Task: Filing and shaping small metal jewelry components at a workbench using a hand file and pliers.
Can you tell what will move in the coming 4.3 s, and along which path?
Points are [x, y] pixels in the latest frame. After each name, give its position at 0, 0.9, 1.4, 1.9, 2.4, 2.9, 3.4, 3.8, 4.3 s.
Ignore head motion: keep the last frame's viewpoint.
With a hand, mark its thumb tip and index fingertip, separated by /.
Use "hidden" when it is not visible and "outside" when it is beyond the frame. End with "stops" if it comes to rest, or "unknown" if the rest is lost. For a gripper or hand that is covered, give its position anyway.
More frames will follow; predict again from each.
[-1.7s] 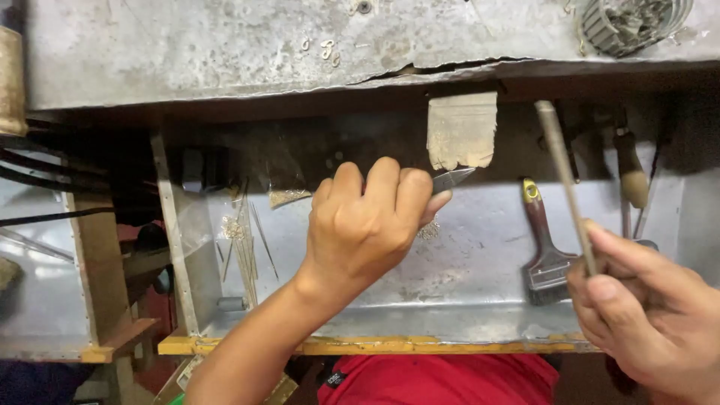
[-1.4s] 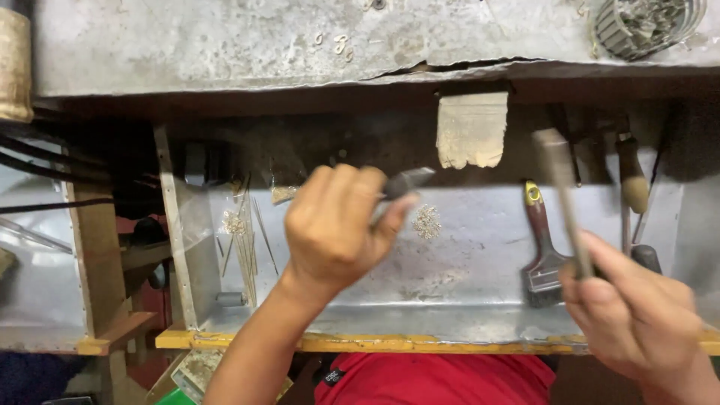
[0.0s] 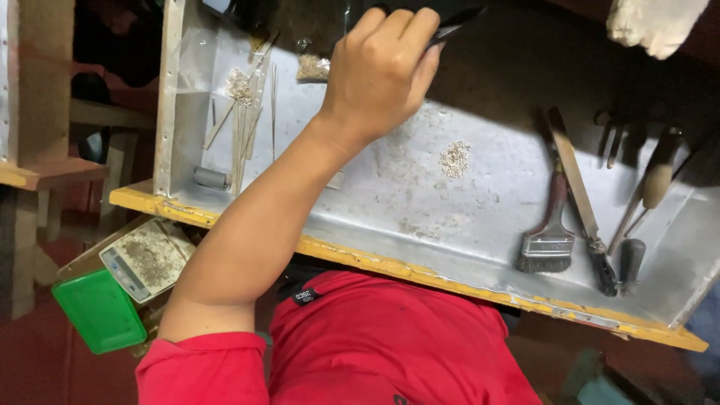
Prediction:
small red-handled pliers: [439, 30] [432, 34] [428, 33] [436, 42] [441, 56] [477, 92] [542, 125] [529, 127] [524, 135]
tiny silver jewelry link: hidden hidden hidden hidden hidden [471, 204] [563, 123] stops
left hand: [430, 46]/[421, 42] [423, 48]/[416, 43] [420, 47]/[412, 43] [434, 51]/[423, 48] [454, 66]/[442, 75] [479, 99]/[521, 44] [510, 129]/[570, 104] [495, 132]/[553, 105] [498, 146]/[557, 112]

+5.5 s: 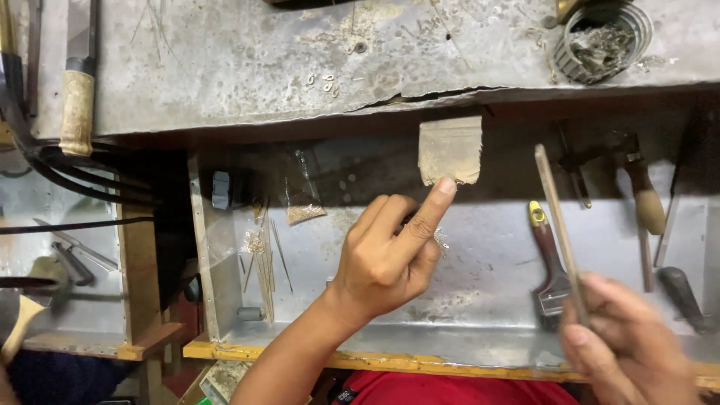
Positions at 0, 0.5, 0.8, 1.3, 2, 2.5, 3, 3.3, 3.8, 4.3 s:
flat hand file with black handle: [574, 281] [512, 293] [494, 221] [532, 284] [541, 286] [481, 179] [505, 214] [607, 188] [575, 176] [574, 173]
small red-handled pliers: [407, 220] [415, 207] [417, 205] [417, 201] [415, 205] [413, 208] [416, 204] [416, 225] [437, 258] [431, 252]
tiny silver jewelry link: [457, 183] [458, 183] [459, 183] [460, 184] hidden hidden hidden [460, 196] [478, 233] [471, 232]
left hand: [417, 225]/[446, 188] [427, 210]/[447, 186] [428, 208]/[449, 185] [428, 206]/[450, 186] [427, 199]/[452, 187] [429, 200]/[452, 183] [425, 200]/[455, 185] [432, 223]/[446, 199] [451, 261]/[458, 231] [434, 249]/[452, 233]
right hand: [576, 338]/[594, 274] [527, 329]/[518, 274] [511, 258]/[504, 212] [548, 320]/[539, 266] [559, 321]/[549, 266] [512, 225]/[500, 173] [526, 254]/[515, 210] [496, 221]/[508, 188] [485, 233]/[480, 225] [491, 235]/[490, 208]

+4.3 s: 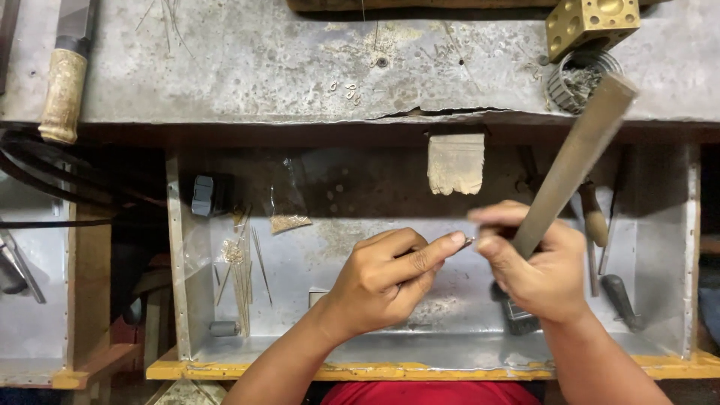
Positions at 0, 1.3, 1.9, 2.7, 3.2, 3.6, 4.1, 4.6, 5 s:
flat hand file with black handle: [557, 189] [519, 259] [511, 245] [494, 301] [517, 255] [496, 234] [520, 280] [520, 291] [491, 224]
small red-handled pliers: [433, 259] [419, 209] stops
left hand: [432, 257]/[458, 240] [429, 207]/[455, 197] [429, 208]/[455, 196] [433, 205]/[456, 197] [427, 200]/[460, 195] [435, 207]/[460, 197] [429, 198]/[463, 195] [425, 198]/[461, 195] [440, 198]/[461, 194]
right hand: [487, 243]/[482, 220] [539, 297]/[516, 247] [521, 282]/[505, 236] [514, 330]/[494, 286] [532, 297]/[516, 242] [515, 279]/[507, 231] [537, 317]/[526, 268] [545, 325]/[521, 274] [507, 259]/[502, 214]

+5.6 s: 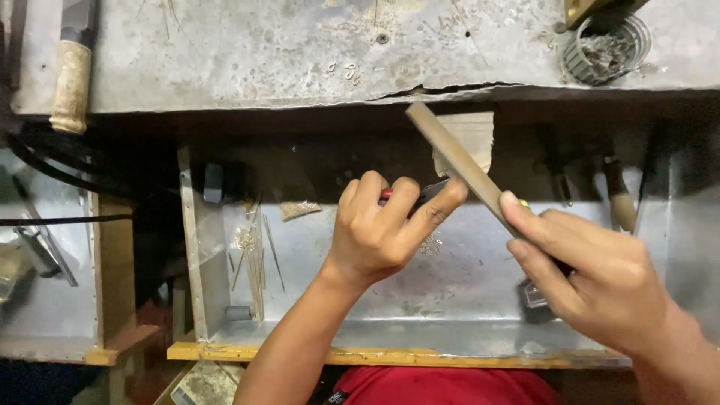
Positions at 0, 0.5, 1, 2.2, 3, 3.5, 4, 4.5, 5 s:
flat hand file with black handle: [504, 211] [580, 184] [596, 198] [574, 184] [516, 262] [505, 240] [512, 273] [526, 222] [484, 197]
small red-handled pliers: [423, 195] [454, 247] [460, 245] [466, 251] [429, 197] [426, 194] [428, 188] [426, 190] [424, 192]
tiny silver jewelry link: hidden [494, 224] [496, 224] [500, 233] [472, 180] stops
left hand: [434, 187]/[465, 178] [463, 251]/[479, 226] [445, 255]/[476, 226] [454, 254]/[480, 231] [440, 195]/[464, 182] [440, 189]/[463, 184] [435, 194]/[462, 183] [432, 191]/[462, 182] [437, 186]/[462, 182]
right hand: [518, 247]/[512, 201] [498, 224]/[497, 213] [501, 234]/[506, 229] [502, 235]/[496, 229] [538, 296]/[523, 250] [521, 273]/[508, 228] [531, 309]/[516, 262] [545, 267]/[532, 218] [506, 231]/[496, 188]

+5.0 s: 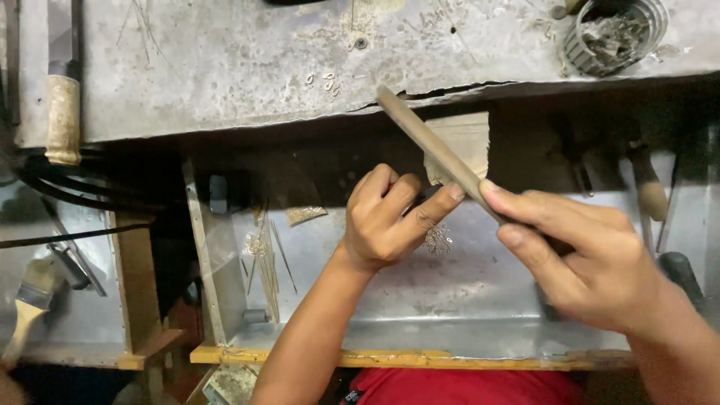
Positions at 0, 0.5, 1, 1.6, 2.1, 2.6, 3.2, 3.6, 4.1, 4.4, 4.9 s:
flat hand file with black handle: [486, 200] [524, 251] [537, 280] [549, 274] [520, 215] [489, 204] [497, 218] [543, 285] [546, 235] [522, 252] [541, 288]
right hand: [511, 236]/[499, 191] [539, 282]/[526, 234] [559, 317]/[543, 264] [574, 309]/[550, 255] [537, 254]/[529, 209] [513, 247]/[499, 205] [519, 260]/[509, 217] [562, 313]/[554, 262] [557, 276]/[546, 224] [542, 292]/[533, 245] [562, 320]/[539, 266]

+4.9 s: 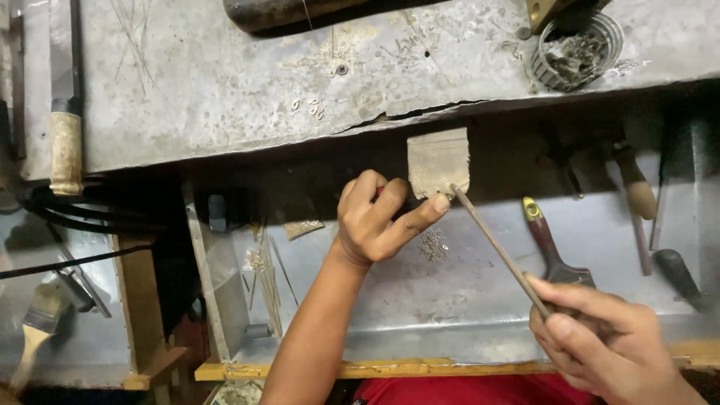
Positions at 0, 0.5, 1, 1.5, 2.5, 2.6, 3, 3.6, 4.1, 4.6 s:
flat hand file with black handle: [529, 292] [524, 245] [458, 207] [574, 185] [572, 177] [571, 179] [568, 177] [517, 283] [480, 217] [494, 234]
small red-handled pliers: [408, 201] [410, 203] [410, 208] [453, 248] [453, 258] [453, 259] [453, 259] [409, 213] stops
tiny silver jewelry link: [451, 197] [454, 195] [471, 212] [490, 232] [492, 240] [492, 241] [490, 243] [457, 195] hidden hidden
left hand: [418, 190]/[442, 201] [423, 190]/[443, 199] [422, 199]/[444, 196] [464, 256]/[471, 234] [462, 262]/[479, 235] [459, 261]/[478, 236] [456, 258]/[478, 239] [417, 206]/[449, 198] [423, 199]/[445, 198] [427, 198]/[446, 199]
right hand: [551, 323]/[526, 271] [539, 287]/[525, 237] [487, 249]/[474, 200] [501, 233]/[487, 223] [496, 232]/[499, 234] [494, 234]/[499, 235] [492, 234]/[496, 232] [544, 321]/[510, 273] [515, 262]/[497, 212] [518, 280]/[507, 232]

